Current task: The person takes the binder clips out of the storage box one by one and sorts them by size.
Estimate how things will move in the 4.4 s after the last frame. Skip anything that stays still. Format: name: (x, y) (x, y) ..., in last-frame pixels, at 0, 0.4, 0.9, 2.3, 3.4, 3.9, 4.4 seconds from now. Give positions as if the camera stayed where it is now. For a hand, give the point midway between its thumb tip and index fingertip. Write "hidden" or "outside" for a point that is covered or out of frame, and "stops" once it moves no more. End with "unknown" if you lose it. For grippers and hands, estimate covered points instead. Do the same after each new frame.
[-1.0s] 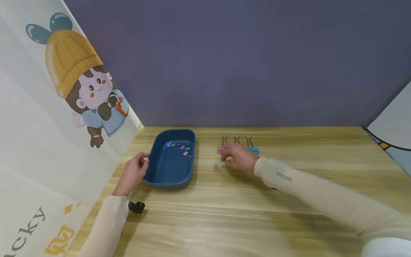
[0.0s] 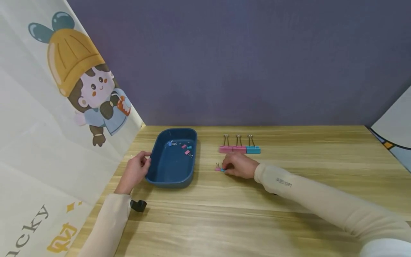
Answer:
small pink binder clip: (184, 146) (184, 146) (184, 146) (182, 146) (181, 144) (191, 137) (209, 142)
right hand: (225, 173) (223, 161) (201, 151) (182, 144) (183, 146) (193, 137) (209, 145)

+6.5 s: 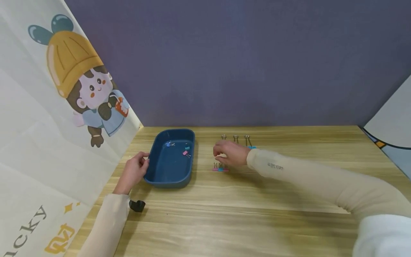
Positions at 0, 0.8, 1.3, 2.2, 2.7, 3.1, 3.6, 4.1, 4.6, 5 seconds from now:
small teal binder clip: (187, 148) hidden hidden hidden (182, 140) (197, 137) (222, 150) (235, 167) (231, 169) (230, 169)
right hand: (217, 160) (184, 153) (184, 148) (184, 151) (185, 143) (198, 138) (222, 152) (238, 169) (234, 174) (232, 169)

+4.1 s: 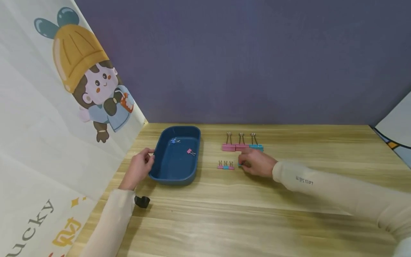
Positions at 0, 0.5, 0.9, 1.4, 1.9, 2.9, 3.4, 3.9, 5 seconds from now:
small pink binder clip: (190, 151) (190, 151) (190, 151) (190, 151) (190, 151) hidden hidden (181, 143) (232, 140)
right hand: (244, 168) (239, 172) (237, 167) (216, 151) (194, 146) (187, 153) (186, 151) (183, 145) (232, 140)

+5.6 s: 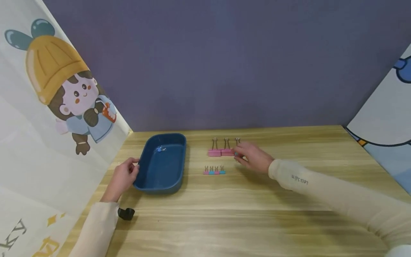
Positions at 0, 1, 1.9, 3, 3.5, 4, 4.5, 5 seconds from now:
small pink binder clip: (236, 157) (233, 173) (228, 172) stops
right hand: (236, 160) (236, 177) (228, 176) (188, 156) (168, 154) (164, 152) (162, 153) (160, 159)

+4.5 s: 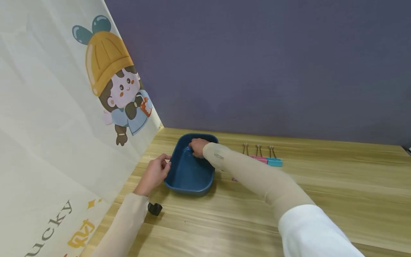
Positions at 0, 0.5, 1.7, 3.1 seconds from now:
small blue binder clip: (189, 150) hidden hidden (251, 155)
right hand: (192, 152) (190, 158) (196, 169) (249, 159)

